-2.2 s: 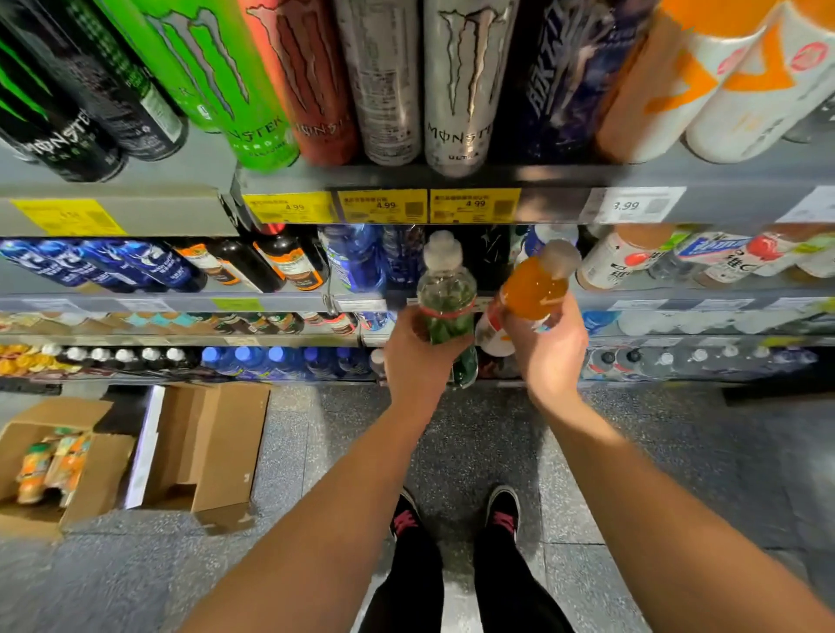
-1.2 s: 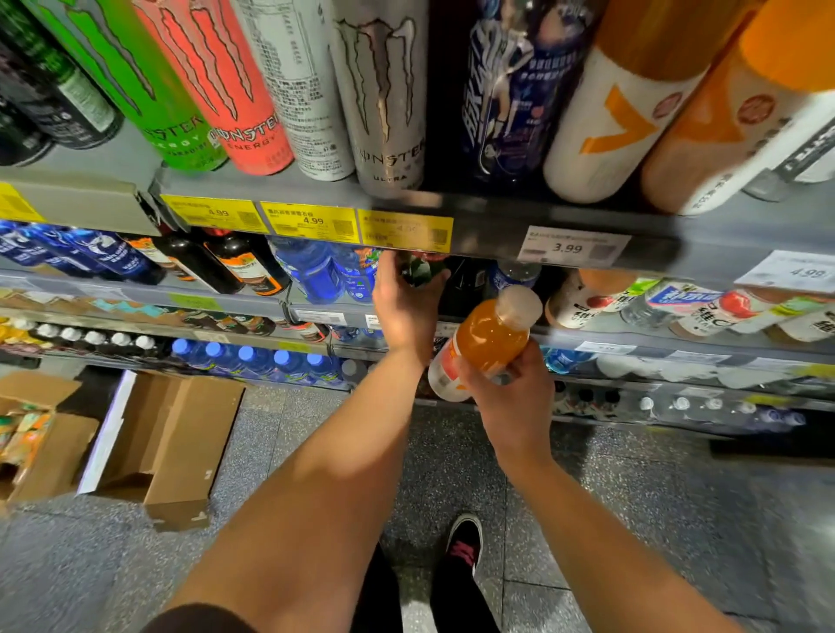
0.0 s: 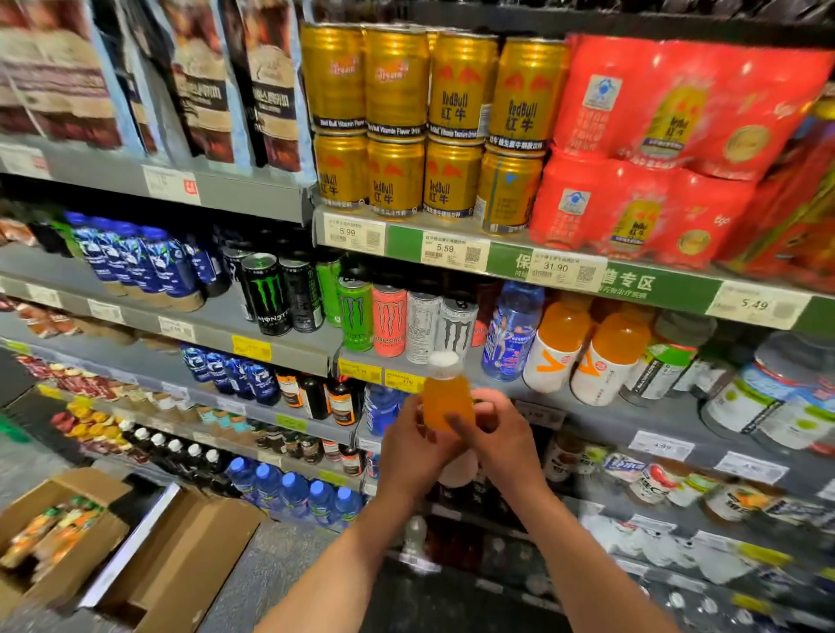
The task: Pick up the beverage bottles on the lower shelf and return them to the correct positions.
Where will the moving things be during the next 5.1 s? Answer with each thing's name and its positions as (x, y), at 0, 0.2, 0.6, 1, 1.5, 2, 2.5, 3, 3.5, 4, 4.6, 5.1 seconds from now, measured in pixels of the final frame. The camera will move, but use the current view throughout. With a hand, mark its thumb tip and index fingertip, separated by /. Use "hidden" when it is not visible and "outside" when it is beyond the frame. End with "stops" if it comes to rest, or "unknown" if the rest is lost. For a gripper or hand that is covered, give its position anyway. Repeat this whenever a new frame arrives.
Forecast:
green sports-cap bottle: hidden hidden hidden hidden hidden hidden hidden hidden hidden (452, 427) (462, 419) (498, 467)
orange vitamin water bottle: (450, 418) (417, 400) (393, 383) (382, 378) (436, 385) (515, 347) (503, 338) (508, 344) stops
blue Mizone bottle: (511, 332) (511, 332) (528, 327) (525, 333) (539, 355) (613, 427) (614, 435) (593, 441) (497, 495) (409, 466) (405, 453) (441, 427)
left hand: (476, 434)/(446, 402) (440, 405)/(412, 381) (398, 395)/(386, 365) (383, 388)/(377, 359) (460, 390)/(434, 366) (548, 360)/(523, 331) (537, 349)/(504, 323) (529, 382)/(517, 375) (522, 520)/(501, 486) (428, 469)/(411, 466) (424, 465)/(406, 465) (458, 442)/(438, 435)
right hand: (445, 415)/(462, 401) (492, 345)/(505, 357) (490, 327)/(541, 330) (478, 326)/(530, 328) (507, 353)/(537, 352) (591, 453)/(632, 430) (607, 469)/(632, 431) (582, 471)/(611, 442) (485, 534)/(504, 488) (453, 459)/(472, 438) (445, 416)/(480, 411) (473, 479)/(502, 471)

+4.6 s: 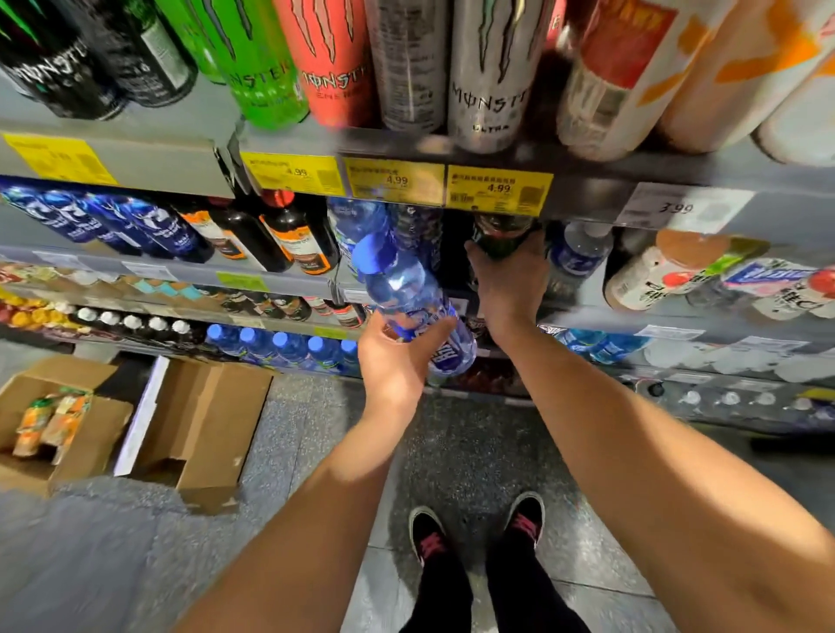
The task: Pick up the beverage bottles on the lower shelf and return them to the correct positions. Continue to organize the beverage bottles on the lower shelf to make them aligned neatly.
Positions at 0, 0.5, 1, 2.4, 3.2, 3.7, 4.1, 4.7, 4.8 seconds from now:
green sports-cap bottle: (500, 241) (568, 311) (565, 322) (543, 312) (508, 302) (589, 278) (608, 262) (599, 251) (598, 249)
blue Mizone bottle: (414, 307) (461, 260) (471, 235) (457, 252) stops
blue-label Pocari Sweat bottle: (577, 257) (577, 257) (577, 257) (577, 257) (584, 251) (671, 314) (710, 328) (694, 348) (687, 349)
left hand: (446, 323)/(417, 326) (498, 280)/(463, 274) (515, 242)/(480, 243) (575, 328)/(541, 308) (539, 323)/(506, 300) (627, 285)/(591, 266) (649, 247)/(594, 238) (624, 265)/(581, 248) (619, 264)/(576, 248)
right hand: (470, 241)/(526, 224) (526, 332)/(569, 313) (525, 340)/(566, 319) (632, 269)/(680, 264) (555, 257)/(598, 240) (631, 323)/(672, 308) (669, 334)/(706, 318) (660, 363)/(689, 334) (654, 364)/(681, 336)

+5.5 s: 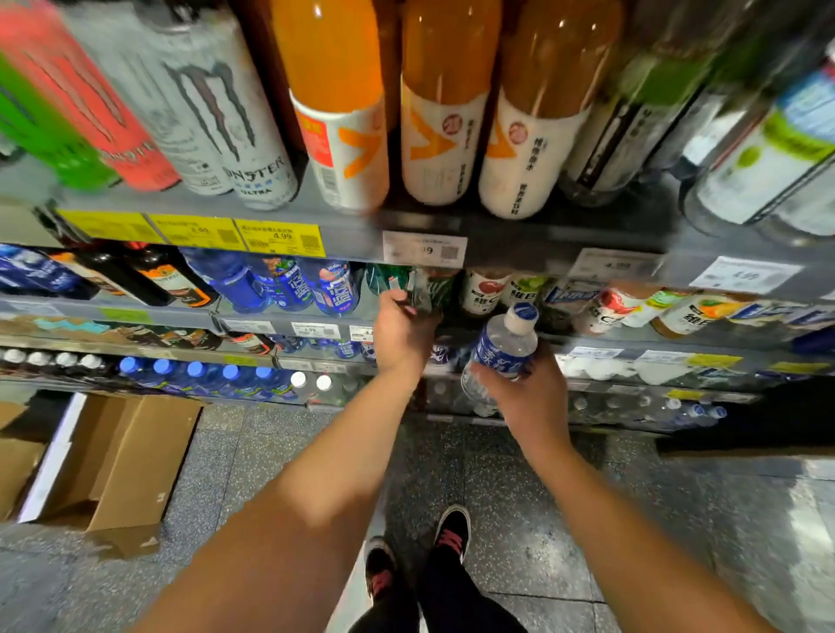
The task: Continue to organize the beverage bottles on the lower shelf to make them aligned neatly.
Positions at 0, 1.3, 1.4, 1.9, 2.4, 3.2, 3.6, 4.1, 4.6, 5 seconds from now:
blue-label Pocari Sweat bottle: (501, 355) outside outside outside outside outside outside outside hidden hidden
left hand: (435, 313)/(413, 304) outside outside outside outside outside outside outside outside outside
right hand: (471, 368)/(503, 340) outside outside outside outside outside outside outside outside outside

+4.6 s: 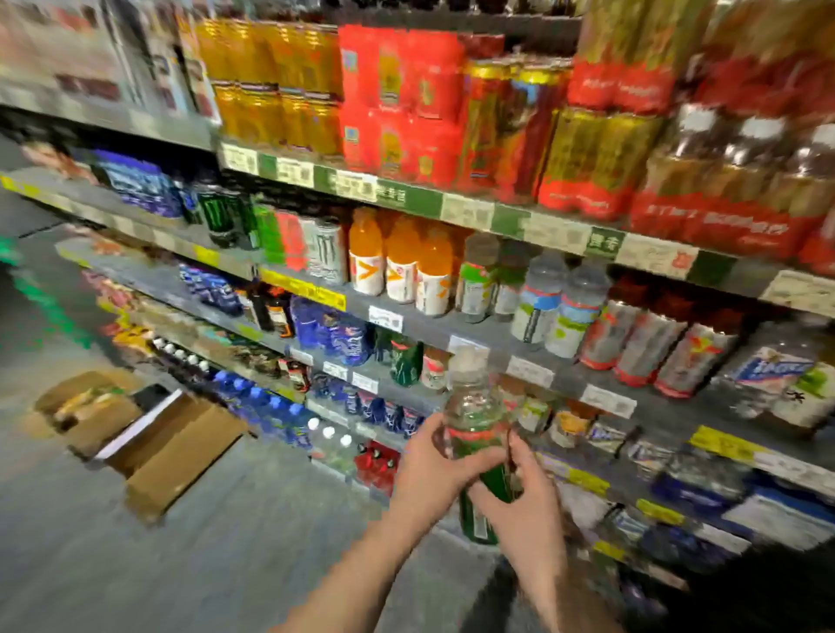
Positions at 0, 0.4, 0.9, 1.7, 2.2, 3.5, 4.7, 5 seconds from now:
peach vitamin C drink bottle: (436, 368) (436, 368) (436, 368) (436, 368) (436, 368) (436, 368) (442, 373) (468, 399)
green sports-cap bottle: (478, 446) (316, 408) (279, 360) (319, 354) (321, 352) (338, 360) (387, 381) (413, 367)
left hand: (498, 458)/(477, 426) (334, 408)/(326, 403) (305, 375)/(293, 367) (332, 374)/(322, 366) (333, 373)/(325, 363) (351, 382)/(342, 373) (396, 406)/(387, 392) (426, 379)/(413, 366)
right hand: (464, 488)/(498, 432) (324, 483)/(344, 443) (318, 394)/(323, 383) (366, 347)/(396, 351) (365, 358)/(390, 355) (380, 366)/(406, 368) (421, 376)/(447, 376) (438, 410)/(467, 408)

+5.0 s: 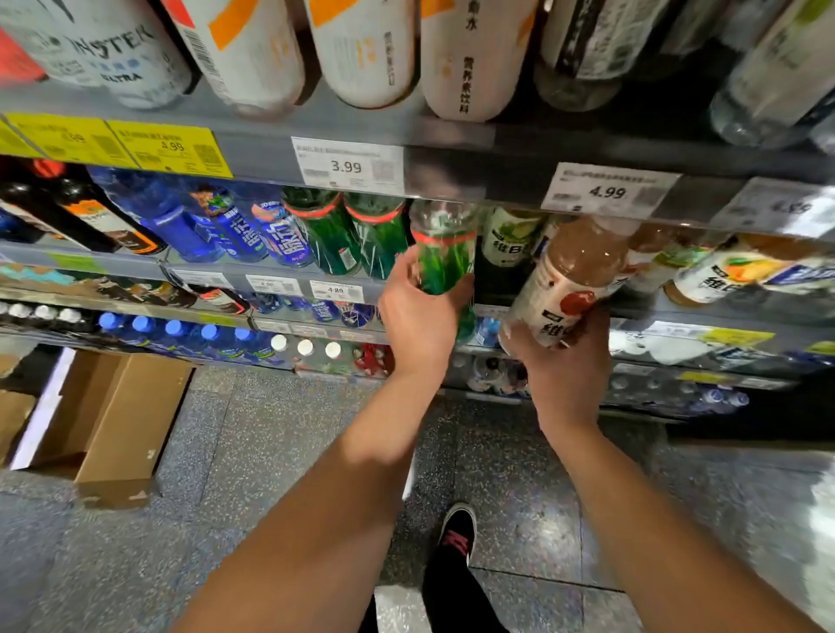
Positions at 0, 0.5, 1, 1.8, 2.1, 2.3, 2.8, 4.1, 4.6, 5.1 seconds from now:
peach vitamin C drink bottle: (564, 287) (551, 309) (542, 328) (481, 394) (440, 381) (447, 338) (433, 327) (563, 260) (567, 253) (568, 268)
green sports-cap bottle: (445, 261) (451, 236) (452, 234) (448, 251) stops
clear bottle with pink and blue label: (561, 248) (561, 248) (561, 248) (561, 248) (561, 248) (561, 248) (567, 252) (690, 370) (702, 366) (781, 395)
left hand: (475, 274)/(436, 252) (474, 251)/(430, 228) (474, 247)/(432, 229) (544, 449)/(482, 374) (490, 402)/(442, 356) (488, 360)/(444, 318) (472, 344)/(438, 312) (618, 257)/(565, 244) (610, 256)/(574, 239) (728, 349)/(699, 337)
right hand: (512, 324)/(563, 303) (495, 364)/(540, 341) (495, 380)/(540, 350) (428, 500)/(493, 439) (537, 385)/(547, 387) (538, 278)/(571, 284) (537, 227)/(600, 249) (671, 390)/(698, 385) (678, 389)/(719, 383) (754, 418)/(813, 408)

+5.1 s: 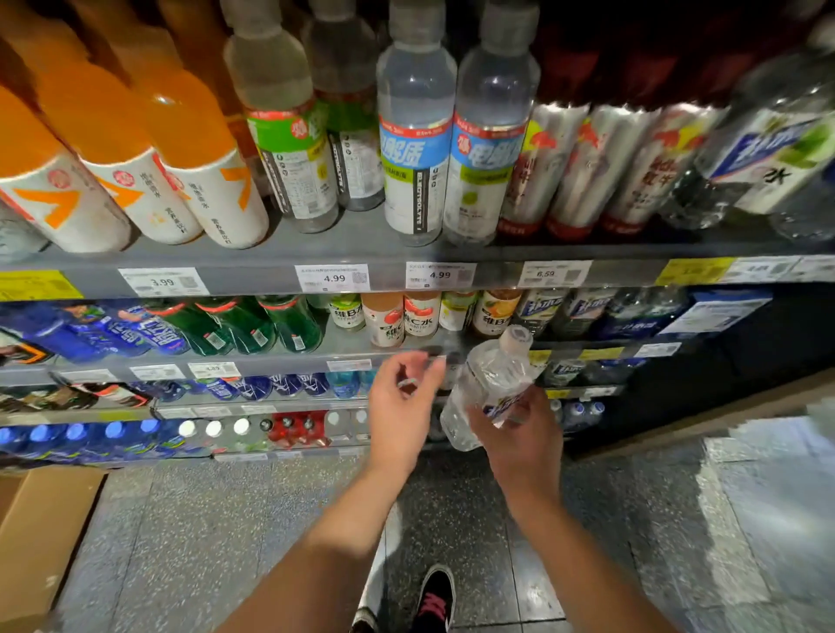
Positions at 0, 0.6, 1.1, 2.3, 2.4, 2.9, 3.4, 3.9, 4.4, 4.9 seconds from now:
clear bottle with pink and blue label: (487, 389) (562, 415) (789, 312) (771, 174) (766, 176) (767, 216) outside (832, 157) (818, 161) (818, 161)
yellow drink bottle with white cap: hidden (828, 139) (828, 139) (819, 134) (807, 147) outside outside outside outside outside
clear bottle with pink and blue label: (750, 144) (750, 144) (750, 144) (750, 144) (750, 144) (750, 144) (750, 144) (750, 144) (735, 143) (765, 153)
left hand: (438, 364)/(427, 358) (588, 460)/(556, 408) outside/(737, 301) (820, 189)/(762, 154) outside/(739, 145) (806, 232)/(753, 196) outside outside/(822, 121) (771, 174)/(701, 147) (792, 190)/(737, 166)
right hand: (468, 407)/(499, 394) (542, 480)/(577, 419) outside (774, 145)/outside (764, 148)/outside (832, 182)/outside outside outside outside outside

